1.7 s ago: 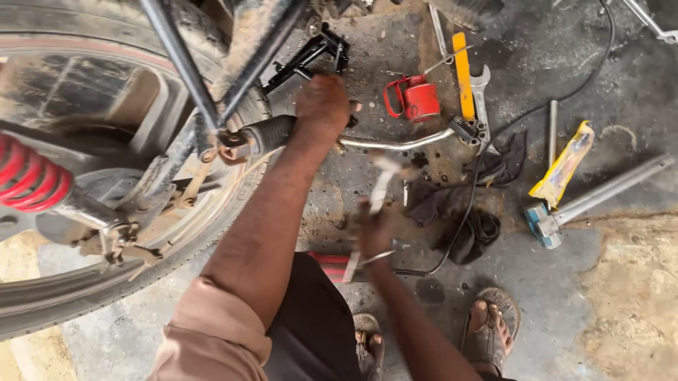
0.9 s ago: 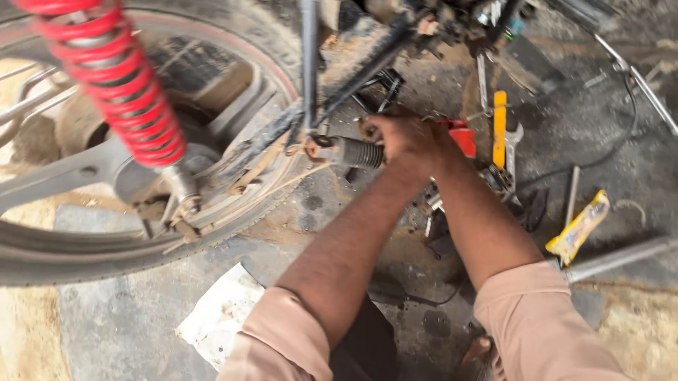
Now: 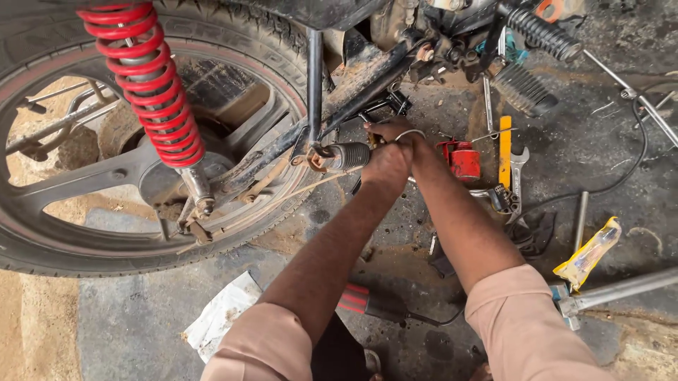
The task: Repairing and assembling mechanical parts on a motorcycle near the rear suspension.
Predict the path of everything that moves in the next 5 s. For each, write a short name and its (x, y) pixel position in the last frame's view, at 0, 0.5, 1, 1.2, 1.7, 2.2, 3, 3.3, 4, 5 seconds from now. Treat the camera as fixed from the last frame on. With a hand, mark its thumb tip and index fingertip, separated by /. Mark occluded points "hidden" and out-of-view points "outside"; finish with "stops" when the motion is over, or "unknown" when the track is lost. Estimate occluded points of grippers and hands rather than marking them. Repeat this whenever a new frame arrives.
left hand: (398, 169)/(397, 152) (400, 170)/(403, 153) (396, 171)/(397, 150) (400, 152)/(393, 153) (395, 166)/(414, 148) (391, 167)/(403, 146) (393, 169)/(408, 147) (396, 168)/(406, 153) (414, 176)/(417, 159) (398, 184)/(400, 171)
right hand: (365, 127)/(371, 135) (368, 120)/(373, 130) (371, 105)/(374, 118) (364, 115)/(370, 128) (369, 111)/(371, 124) (365, 116)/(369, 130) (361, 118)/(382, 120) (364, 124)/(382, 127) (364, 122)/(362, 135) (368, 128)/(377, 134)

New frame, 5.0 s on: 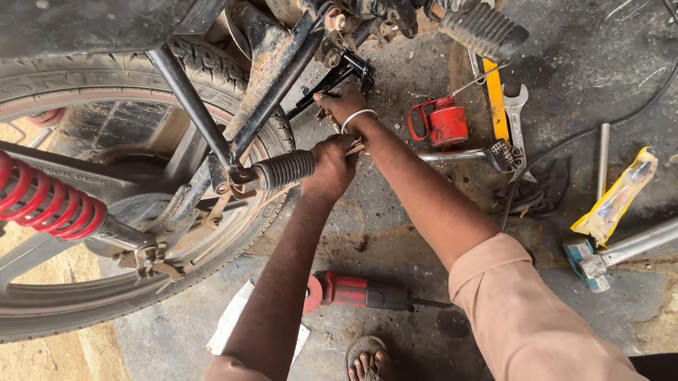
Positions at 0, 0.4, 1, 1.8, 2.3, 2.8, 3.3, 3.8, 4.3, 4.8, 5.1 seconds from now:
chrome brake pedal lever: (428, 158) (427, 160) (436, 161) (372, 168) (342, 171) (393, 137) (381, 165) (364, 171) (371, 168) (379, 172) (376, 173)
brass-coloured pivot shaft: (331, 120) (331, 124) (328, 123) (328, 122) (303, 113) (312, 110) (319, 108) (333, 109) (342, 107) (355, 118) (356, 121)
left hand: (354, 156)/(353, 141) (359, 153)/(355, 146) (355, 161)/(351, 152) (358, 155)/(359, 145) (339, 150)/(332, 116) (321, 134)/(319, 128) (316, 99)/(327, 96) (316, 83)/(328, 84) (325, 84)/(333, 84) (328, 90)/(334, 86) (327, 89)/(334, 89)
right hand: (315, 98)/(330, 100) (315, 103)/(328, 106) (308, 101)/(311, 112) (317, 104)/(329, 118) (343, 103)/(343, 109) (339, 136)/(351, 91) (337, 131)/(349, 116) (331, 142)/(347, 125) (344, 142)/(349, 122) (356, 143)/(355, 125) (358, 144)/(352, 128)

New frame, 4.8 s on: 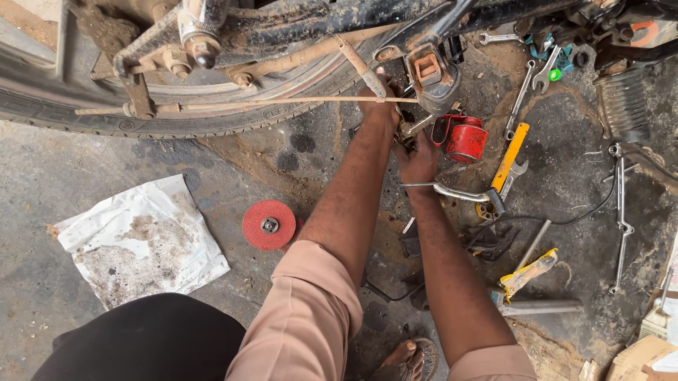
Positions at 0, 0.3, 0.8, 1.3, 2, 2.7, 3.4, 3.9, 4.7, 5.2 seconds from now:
chrome brake pedal lever: (445, 190) (447, 191) (447, 193) (448, 198) (447, 192) (458, 179) (449, 167) stops
brass-coloured pivot shaft: (397, 119) (399, 122) hidden hidden hidden hidden (417, 133) (440, 189) (457, 175) (449, 178)
left hand: (381, 73)/(389, 75) (384, 73)/(391, 77) (382, 75)/(388, 81) (393, 73)/(397, 79) (381, 74)/(389, 86) (363, 94)/(356, 82) (415, 152)/(398, 133) (433, 207)/(439, 187) (439, 206)/(436, 193) (426, 202)/(424, 190)
right hand: (395, 142)/(406, 128) (397, 145)/(406, 129) (399, 147)/(406, 132) (399, 146)/(408, 131) (399, 145)/(407, 130) (395, 147)/(410, 119) (432, 152)/(435, 128) (444, 206)/(447, 198) (458, 162)/(460, 173) (476, 154)/(480, 157)

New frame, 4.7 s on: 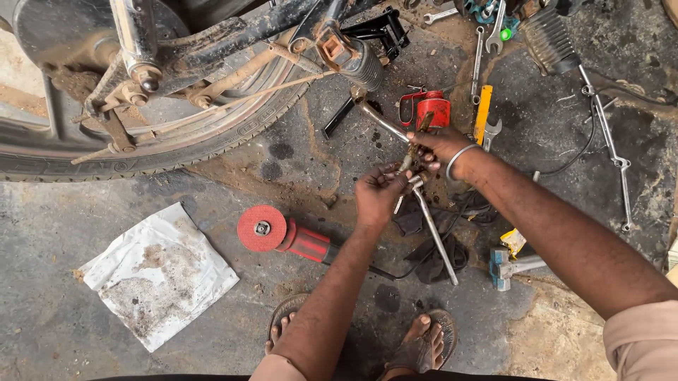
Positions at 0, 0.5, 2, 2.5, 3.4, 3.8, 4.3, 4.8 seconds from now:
brass-coloured pivot shaft: (415, 144) (408, 148) (368, 137) (396, 160) (358, 148) (357, 144) (371, 144) (374, 145)
red oil can: (431, 111) (431, 111) (436, 113) (401, 225) (366, 230) (407, 234) (454, 245) (454, 194)
left hand: (406, 174)/(402, 165) (391, 173)/(390, 164) (358, 164)/(349, 154) (384, 177)/(375, 166) (355, 158)/(344, 150) (354, 158)/(346, 148) stops
right hand: (412, 133)/(420, 144) (424, 122)/(431, 125) (426, 94)/(436, 83) (430, 218)/(438, 215) (355, 222)/(358, 220) (412, 261)/(401, 239) (475, 238)/(478, 243) (483, 201)/(483, 203)

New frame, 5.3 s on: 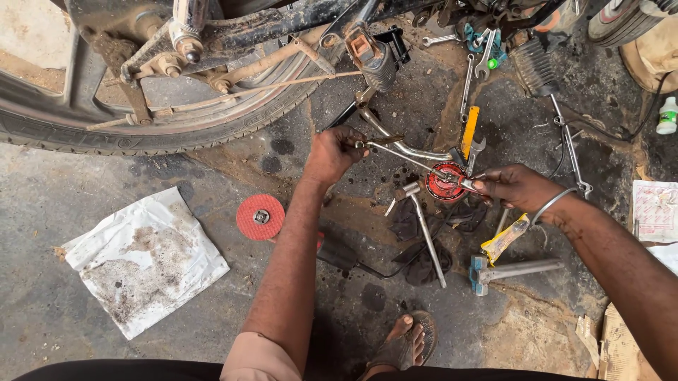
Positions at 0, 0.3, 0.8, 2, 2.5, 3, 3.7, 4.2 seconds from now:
brass-coloured pivot shaft: (379, 142) (370, 137) (374, 136) (359, 129) (358, 129) (347, 131) (368, 132) (377, 143)
red oil can: (447, 182) (463, 179) (447, 179) (434, 133) (438, 133) (438, 131) (431, 129) (426, 126)
left hand: (365, 154)/(359, 146) (361, 147)/(354, 139) (361, 134)/(358, 137) (341, 127)/(339, 132) (341, 131)/(339, 136) (333, 148)/(331, 151) (382, 164)/(365, 165) (378, 166)/(366, 163)
right hand: (476, 186)/(473, 193) (490, 181)/(486, 181) (478, 183)/(474, 189) (447, 112)/(443, 126) (450, 114)/(449, 128) (451, 113)/(449, 124) (444, 116)/(439, 129) (441, 108)/(435, 118)

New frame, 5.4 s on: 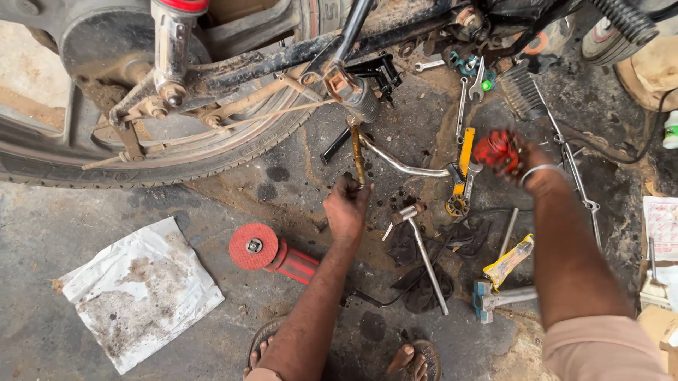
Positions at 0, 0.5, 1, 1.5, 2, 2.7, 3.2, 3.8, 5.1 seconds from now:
small steel hammer: (424, 254) (424, 254) (424, 254) (424, 254) (424, 254) (424, 254) (425, 235) (426, 221) (424, 201)
chrome brake pedal lever: (405, 168) (405, 168) (405, 168) (414, 148) (412, 146) (413, 162) (410, 161) (408, 166) (392, 174)
brass-coloured pivot shaft: (358, 156) (365, 150) (371, 154) (385, 150) (387, 147) (379, 162) (380, 155) (387, 159) (369, 155)
red oil can: (496, 152) (501, 170) stops
left hand: (368, 185)/(359, 189) (381, 176)/(368, 178) (344, 136)/(344, 126) (357, 130)/(362, 124) (358, 133)/(366, 122) (363, 122)/(358, 124) (363, 121)/(356, 127) (358, 119)/(352, 125) (362, 117)/(352, 122)
right hand: (521, 136)/(505, 146) (544, 173)/(554, 181) (375, 186)/(383, 174) (399, 175)/(404, 170) (407, 167)/(409, 161) (382, 176)/(386, 166) (388, 169)/(394, 158) (418, 221)/(425, 223) (417, 198)/(427, 207)

